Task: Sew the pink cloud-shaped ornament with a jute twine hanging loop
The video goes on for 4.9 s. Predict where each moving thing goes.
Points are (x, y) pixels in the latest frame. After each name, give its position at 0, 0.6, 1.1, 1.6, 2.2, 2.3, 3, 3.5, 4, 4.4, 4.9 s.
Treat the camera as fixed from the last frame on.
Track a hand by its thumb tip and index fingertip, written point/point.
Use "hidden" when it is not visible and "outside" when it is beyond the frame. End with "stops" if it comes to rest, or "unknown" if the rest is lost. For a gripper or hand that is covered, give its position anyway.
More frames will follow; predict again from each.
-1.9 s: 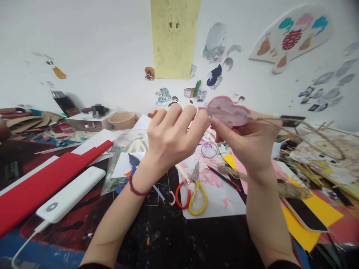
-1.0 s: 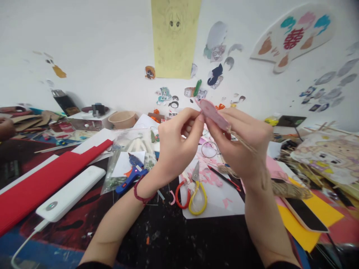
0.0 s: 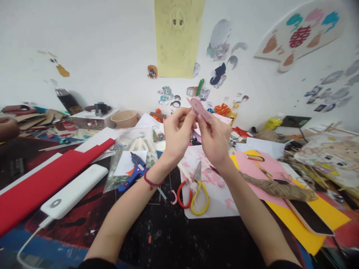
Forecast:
pink cloud-shaped ornament with twine loop: (201, 110) (204, 109) (208, 112) (206, 115) (212, 113) (212, 112) (211, 116) (212, 120) (213, 121) (218, 114) (227, 114)
thin needle with pale thread: hidden (199, 57) hidden hidden hidden hidden (150, 91) (183, 80) hidden hidden hidden
left hand: (195, 112)/(197, 120) (196, 112)/(199, 121) (200, 116)/(197, 125) (200, 114)/(201, 125) (203, 116)/(201, 124) (205, 116)/(202, 125) (198, 120)/(197, 128) (201, 126)/(199, 131) (201, 123)/(200, 132) (206, 118)/(202, 127) (210, 117)/(208, 130)
right hand: (200, 117)/(191, 111) (200, 116)/(200, 127) (204, 118)/(205, 131) (207, 121)/(201, 127) (208, 117)/(210, 131) (208, 118)/(211, 131) (206, 116)/(216, 135) (206, 123)/(218, 136) (206, 123)/(215, 137) (211, 119)/(216, 131) (217, 120)/(221, 131)

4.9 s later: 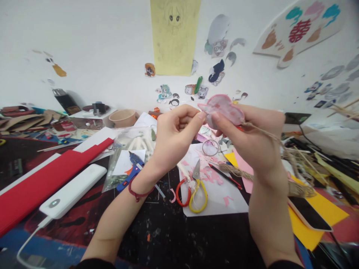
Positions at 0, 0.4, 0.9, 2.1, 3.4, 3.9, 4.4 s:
pink cloud-shaped ornament with twine loop: (223, 111) (226, 113) (224, 117) (230, 114) (222, 110) (226, 107) (229, 106)
left hand: (205, 114)/(204, 127) (207, 115)/(207, 128) (207, 119)/(209, 127) (216, 121)/(210, 126) (210, 116)/(203, 126) (203, 113)/(208, 100) (213, 121)/(210, 123)
right hand: (213, 117)/(218, 129) (215, 119)/(224, 135) (213, 120)/(212, 128) (218, 119)/(215, 130) (215, 112)/(221, 128) (216, 112)/(223, 125) (218, 111)/(227, 128)

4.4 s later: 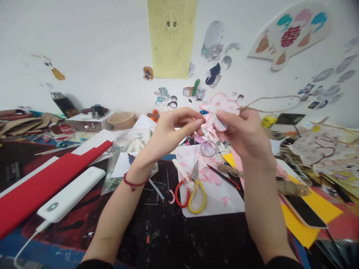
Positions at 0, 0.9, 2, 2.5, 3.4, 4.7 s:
pink cloud-shaped ornament with twine loop: (223, 108) (212, 119) (209, 121) (211, 130) (208, 124) (209, 125)
left hand: (209, 123)/(206, 125) (212, 135)/(210, 135) (195, 122)/(202, 129) (198, 125)/(202, 132) (197, 118)/(201, 120) (200, 118)/(201, 120)

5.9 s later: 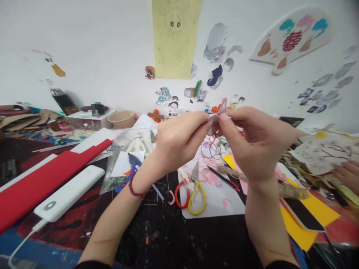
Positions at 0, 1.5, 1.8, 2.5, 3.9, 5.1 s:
pink cloud-shaped ornament with twine loop: (217, 120) (210, 121) (200, 116) (200, 106) (198, 100) (199, 111)
left hand: (211, 123)/(212, 127) (209, 119)/(203, 126) (199, 112)/(193, 120) (188, 103)/(192, 109) (206, 115)/(204, 115) (195, 118)/(190, 118)
right hand: (224, 117)/(217, 125) (221, 126)/(213, 129) unknown

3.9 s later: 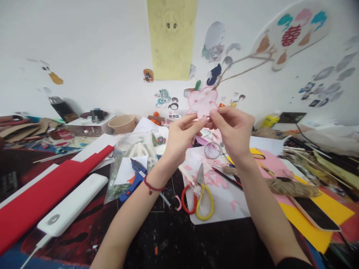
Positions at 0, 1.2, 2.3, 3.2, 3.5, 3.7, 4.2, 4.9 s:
pink cloud-shaped ornament with twine loop: (203, 102) (203, 113) (220, 146) (223, 145) (218, 146) (215, 147) (209, 152) (191, 168)
left hand: (211, 118)/(208, 118) (200, 121)/(194, 121) (201, 166)/(203, 169) (177, 156)/(179, 158) (182, 156)/(183, 157) (185, 156)/(185, 158) (190, 148)/(190, 148) (184, 167)/(183, 168)
right hand: (210, 111)/(210, 117) (206, 121)/(207, 124) (218, 148)/(217, 153) (221, 150)/(221, 150) (216, 151)/(216, 153) (214, 152)/(213, 154) (210, 156)/(210, 162) (194, 171)/(197, 177)

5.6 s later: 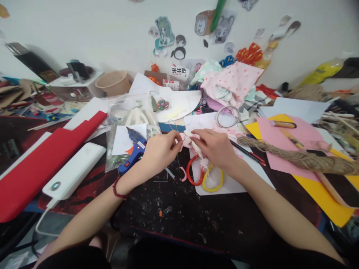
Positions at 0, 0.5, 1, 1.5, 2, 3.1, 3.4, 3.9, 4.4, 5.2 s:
pink cloud-shaped ornament with twine loop: (187, 139) (190, 137) (183, 141) (182, 142) (185, 143) (177, 140) (179, 141) (178, 141) (182, 147) hidden
left hand: (179, 142)/(180, 143) (190, 143)/(190, 144) (180, 153)/(173, 156) (173, 155)/(171, 157) (175, 158)/(173, 161) (170, 138)/(171, 140) (175, 140)/(174, 142) (173, 137)/(172, 143) (178, 140)/(179, 143) unknown
right hand: (191, 138)/(190, 135) (193, 143)/(188, 146) (203, 132)/(200, 132) (189, 146)/(188, 147) (196, 137)/(195, 137) (182, 137)/(182, 138) (182, 141)/(182, 139) (184, 142)/(182, 146) (184, 138)/(181, 138) unknown

